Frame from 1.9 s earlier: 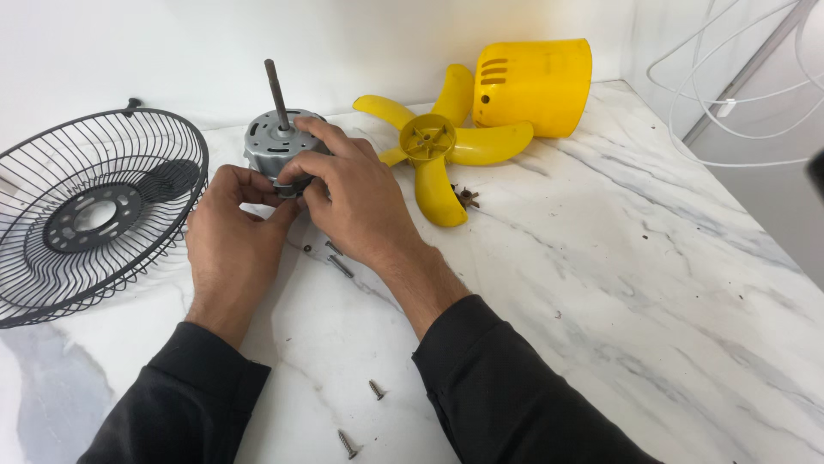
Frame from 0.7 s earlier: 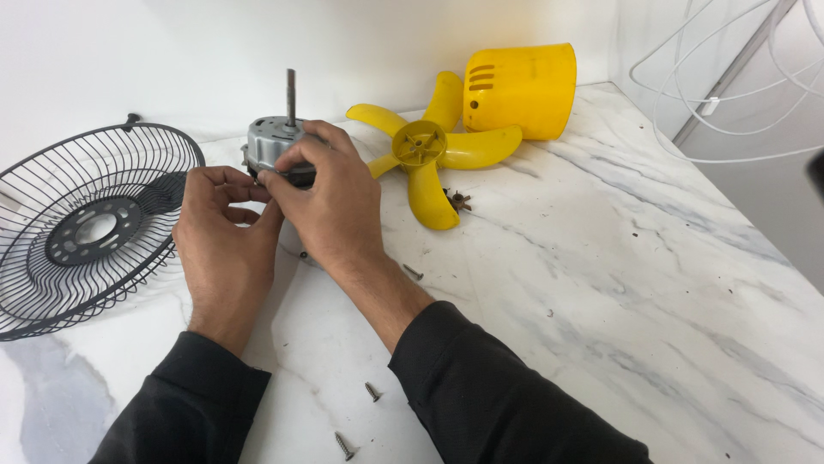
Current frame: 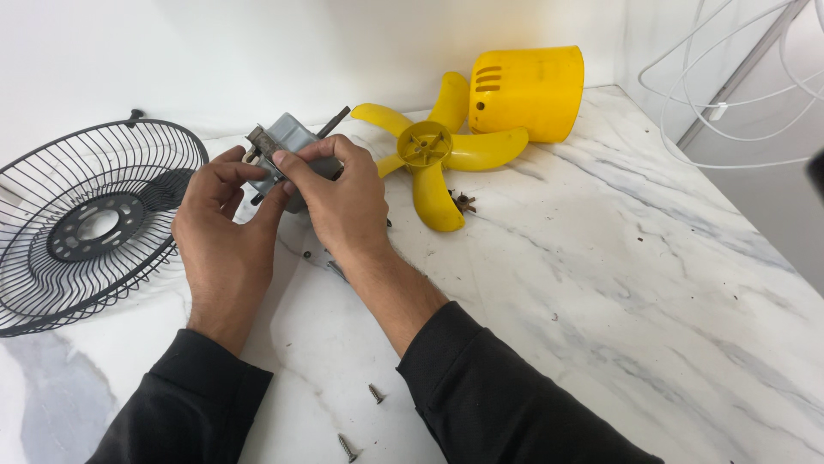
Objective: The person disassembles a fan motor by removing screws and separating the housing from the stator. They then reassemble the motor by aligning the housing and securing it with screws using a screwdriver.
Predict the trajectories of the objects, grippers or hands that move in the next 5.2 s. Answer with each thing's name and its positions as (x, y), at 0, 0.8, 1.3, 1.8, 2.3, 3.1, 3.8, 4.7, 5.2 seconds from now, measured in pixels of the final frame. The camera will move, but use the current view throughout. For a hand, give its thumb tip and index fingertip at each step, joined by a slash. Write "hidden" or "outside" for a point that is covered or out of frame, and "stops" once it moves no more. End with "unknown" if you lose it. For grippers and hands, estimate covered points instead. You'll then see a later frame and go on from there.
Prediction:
right hand: (275, 156)/(296, 168) (292, 161)/(296, 158) stops

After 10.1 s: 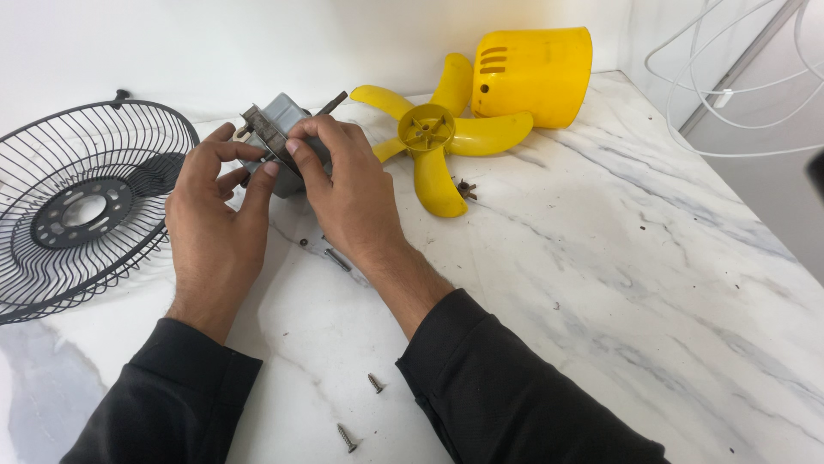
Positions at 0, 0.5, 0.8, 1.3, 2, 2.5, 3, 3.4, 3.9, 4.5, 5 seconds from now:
left hand: (273, 168)/(256, 157) (272, 170)/(252, 157) (276, 172)/(255, 158) (270, 167)/(251, 156) (274, 170)/(252, 157) (273, 167)/(243, 152) (270, 167)/(254, 159) (266, 166)/(250, 160) (258, 161)/(240, 164) (293, 195)/(277, 191) (319, 237)/(307, 235)

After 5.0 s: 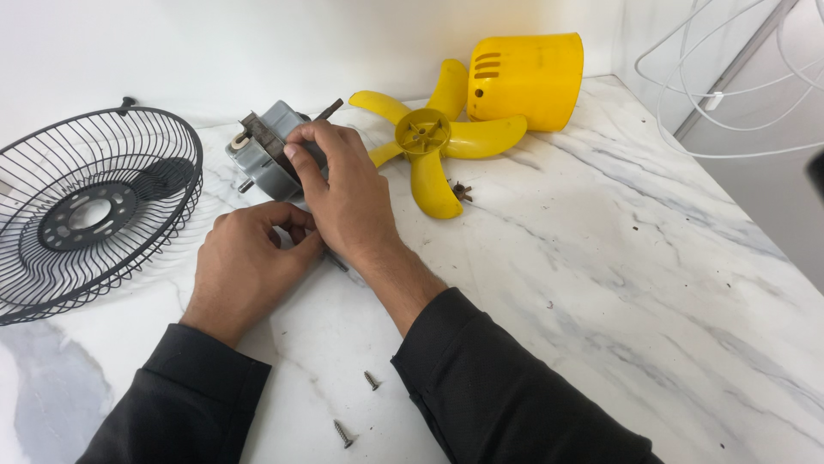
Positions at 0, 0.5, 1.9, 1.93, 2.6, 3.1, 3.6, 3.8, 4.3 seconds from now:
long steel bolt: (337, 262) (331, 264) (315, 308) stops
left hand: (317, 238)/(306, 237) (277, 180)/(255, 180) (261, 164)/(243, 138) (261, 165)/(243, 140) (274, 177)/(242, 137) (272, 182)/(238, 140) (251, 166)/(244, 158) (258, 169)/(249, 163) (261, 169)/(252, 161)

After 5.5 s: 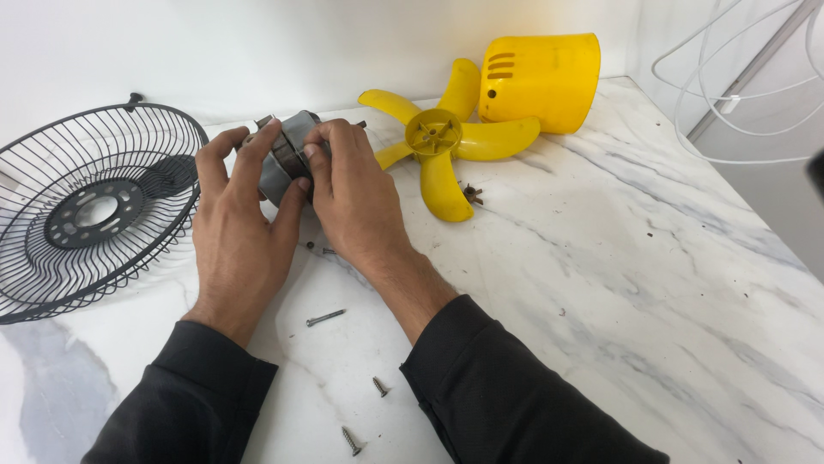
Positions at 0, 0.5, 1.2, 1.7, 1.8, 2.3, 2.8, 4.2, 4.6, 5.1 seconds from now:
fan motor body with copper stator and shaft: (283, 161) (285, 166) (279, 164) (283, 164) (284, 166) (275, 167) (264, 167) (281, 169) (287, 168) (289, 170)
silver vented motor housing cap: (304, 137) (306, 140) (312, 150) (315, 149) (314, 149) (303, 142) (287, 138) (300, 138) (325, 147) (329, 151)
long steel bolt: hidden hidden (323, 147) (326, 146) (325, 147) (318, 172) (322, 238) stops
left hand: (299, 187)/(270, 129) (302, 189)/(283, 140) (304, 193)/(256, 135) (312, 195)/(266, 136) (323, 197)/(273, 131) (312, 184)/(269, 121) (289, 170)/(237, 117) (310, 185)/(235, 120) (321, 190)/(281, 138) (327, 205)/(283, 146)
right hand: (310, 150)/(315, 143) (316, 142)/(325, 145) (339, 123)/(347, 129) (343, 126)/(346, 137) (343, 127)/(347, 136) (325, 151)/(340, 157) (321, 219)/(334, 223) (324, 182)/(351, 109) (309, 173)/(403, 96) (313, 176)/(386, 88)

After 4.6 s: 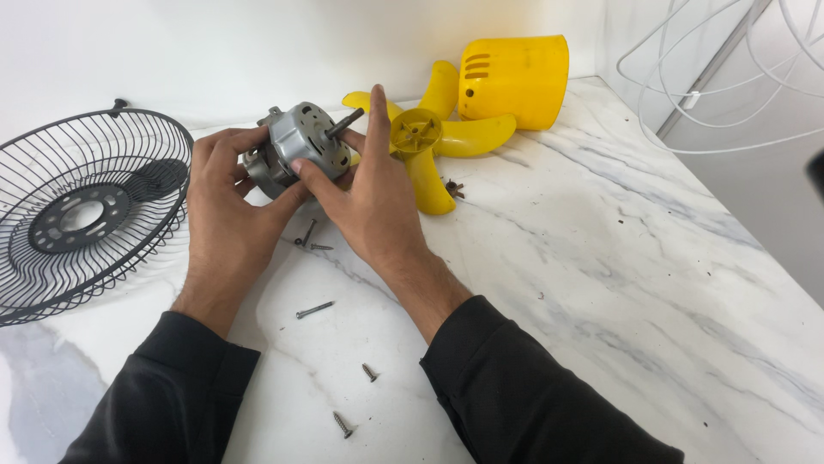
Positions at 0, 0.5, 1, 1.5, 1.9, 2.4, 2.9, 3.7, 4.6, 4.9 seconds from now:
silver vented motor housing cap: (312, 142) (315, 145) (309, 141) (326, 149) (332, 144) (341, 129) (388, 120) (386, 143) (389, 150) (390, 151)
left hand: (308, 184)/(268, 134) (314, 198)/(270, 141) (311, 196)/(265, 139) (314, 200)/(284, 141) (316, 201)/(282, 143) (310, 196)/(268, 137) (293, 183)/(244, 137) (290, 185)/(230, 133) (310, 200)/(229, 134) (315, 201)/(228, 139)
right hand: (297, 166)/(385, 92) (300, 170)/(369, 85) (306, 168)/(368, 85) (287, 170)/(380, 72) (305, 154)/(389, 75) (317, 139)/(396, 65) (356, 126)/(427, 70) (363, 186)/(349, 140) (344, 195)/(329, 165) (343, 197)/(332, 161)

